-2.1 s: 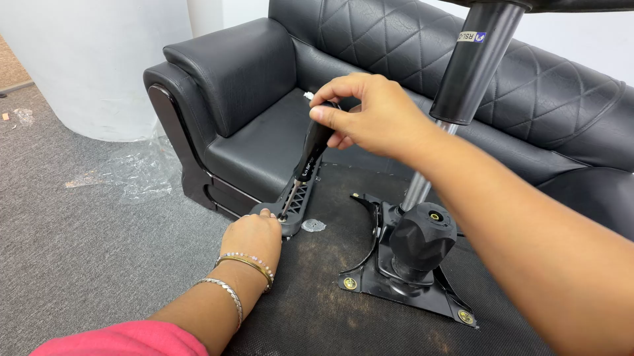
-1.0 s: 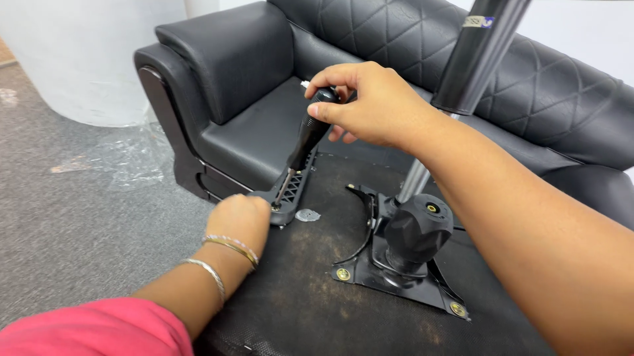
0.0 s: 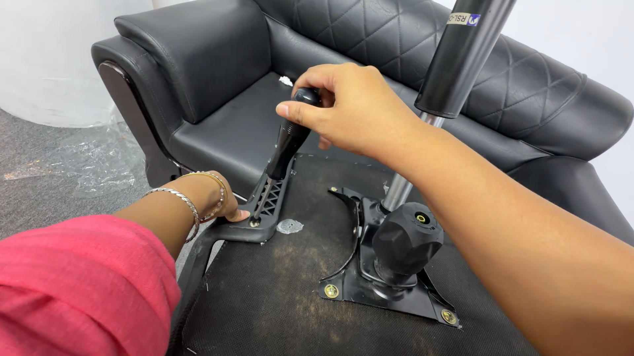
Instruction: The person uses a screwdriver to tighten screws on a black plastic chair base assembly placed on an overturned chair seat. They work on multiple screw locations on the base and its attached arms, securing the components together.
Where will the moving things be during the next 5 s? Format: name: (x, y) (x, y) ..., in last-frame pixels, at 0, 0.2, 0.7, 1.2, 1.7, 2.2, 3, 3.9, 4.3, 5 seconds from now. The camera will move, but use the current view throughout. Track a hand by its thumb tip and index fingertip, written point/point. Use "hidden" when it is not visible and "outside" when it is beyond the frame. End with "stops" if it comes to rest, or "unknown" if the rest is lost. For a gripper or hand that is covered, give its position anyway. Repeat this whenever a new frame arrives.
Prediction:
black-handled screwdriver: (283, 156) (281, 154) (268, 151) (273, 156) (273, 156) (276, 157) (274, 156) (281, 157) stops
left hand: (245, 221)/(221, 208) (245, 220)/(221, 210) (250, 212)/(233, 208) (251, 212)/(239, 204) (250, 210)/(241, 215) stops
right hand: (285, 112)/(299, 110) (285, 84)/(297, 105) (266, 91)/(264, 84) (263, 106)/(277, 106) (287, 97)/(261, 76) (285, 85)/(276, 84) (294, 100)/(265, 83) (292, 98)/(275, 96) (278, 104)/(270, 105) (280, 114)/(275, 101)

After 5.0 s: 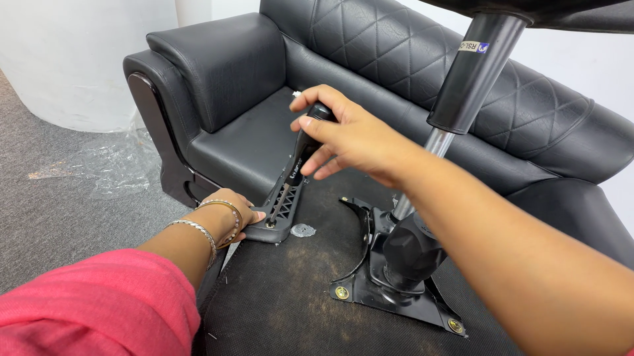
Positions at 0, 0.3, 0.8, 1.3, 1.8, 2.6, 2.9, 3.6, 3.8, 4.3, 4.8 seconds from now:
right hand: (303, 123)/(298, 112) (305, 112)/(310, 112) (307, 105)/(287, 107) (310, 114)/(309, 111) (290, 104)/(290, 101) (318, 103)/(316, 112) (308, 107)/(295, 115) (321, 80)/(317, 112) (317, 77)/(317, 109) (316, 93)/(294, 97) (289, 75)/(280, 96)

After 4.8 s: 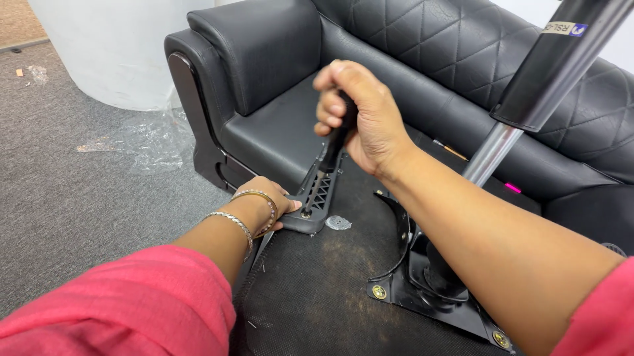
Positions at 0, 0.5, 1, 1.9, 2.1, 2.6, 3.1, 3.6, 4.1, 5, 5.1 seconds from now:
black-handled screwdriver: (333, 151) (338, 152) (332, 148) (337, 156) (338, 156) (352, 156) (338, 157) (338, 158) (347, 166) (337, 162) (338, 162)
right hand: (338, 58)/(325, 82) (351, 61)/(345, 85) (339, 93)/(326, 79) (348, 153)/(342, 131) (341, 149)/(345, 128) (342, 136)/(387, 141) (340, 115)/(347, 121) (351, 166)/(338, 153) (354, 163)/(358, 157) (355, 165)/(338, 153) (349, 168)/(328, 166)

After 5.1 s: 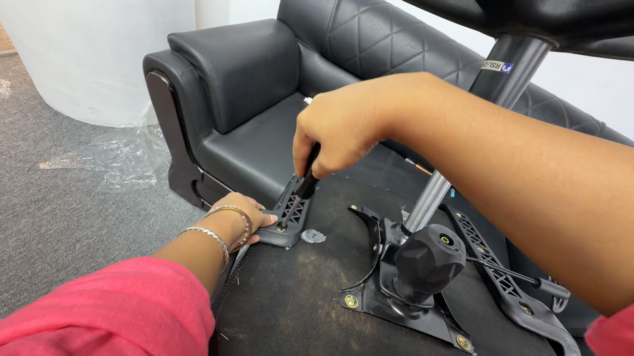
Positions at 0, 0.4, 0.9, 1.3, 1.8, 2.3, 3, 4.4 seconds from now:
left hand: (275, 217)/(267, 213) (275, 216)/(269, 213) (275, 216)/(268, 211) (276, 217)/(266, 211) (276, 217)/(265, 211) (275, 216)/(266, 211) (277, 218)/(267, 212) (284, 240)/(267, 215)
right hand: (322, 177)/(304, 176) (332, 181)/(313, 175) (316, 180)/(307, 170) (321, 176)/(324, 175) (319, 162)/(319, 157) (337, 173)/(312, 179) (312, 183)/(327, 174) (317, 65)/(327, 122)

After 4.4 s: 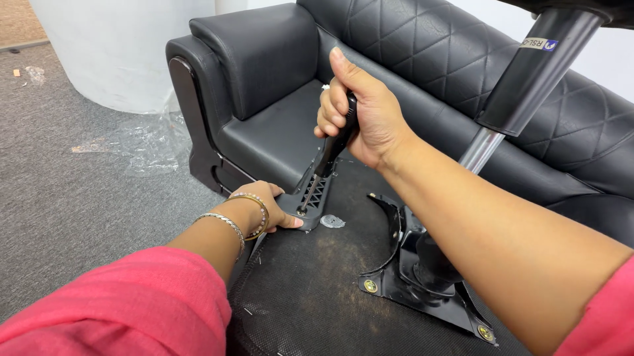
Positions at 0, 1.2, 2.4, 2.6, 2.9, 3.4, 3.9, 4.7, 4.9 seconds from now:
right hand: (340, 45)/(350, 106) (360, 50)/(350, 97) (349, 73)/(336, 103) (348, 71)/(337, 103) (354, 66)/(342, 98) (353, 60)/(354, 90) (346, 64)/(347, 104) (369, 62)/(351, 102) (356, 69)/(343, 98)

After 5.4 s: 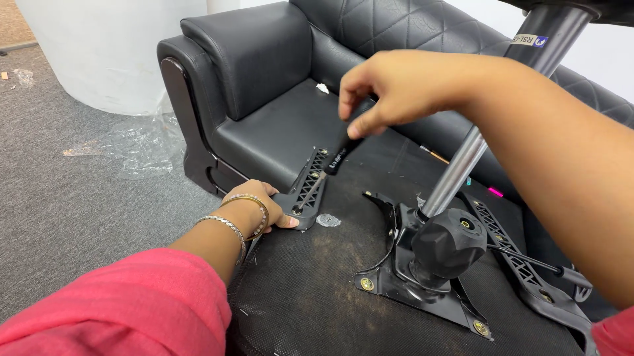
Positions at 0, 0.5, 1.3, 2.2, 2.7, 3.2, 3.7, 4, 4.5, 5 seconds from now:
black-handled screwdriver: (342, 154) (334, 154) (317, 158) (328, 162) (349, 175) (425, 179) (453, 198) (468, 200) (536, 260) (488, 295)
left hand: (297, 224)/(277, 200) (294, 229)/(274, 197) (296, 227)/(275, 200) (295, 228)/(274, 201) (294, 226)/(271, 195) (292, 226)/(265, 189) (288, 215)/(263, 185) (335, 237)/(336, 213) (401, 243)/(388, 219) (455, 313)/(435, 282)
right hand: (351, 139)/(351, 121) (350, 162)/(321, 153) (330, 159)/(326, 146) (333, 158)/(349, 150) (353, 172)/(376, 172) (442, 184)/(449, 183) (488, 221)/(466, 213) (496, 227)/(472, 214) (599, 347)/(516, 280) (472, 316)/(448, 302)

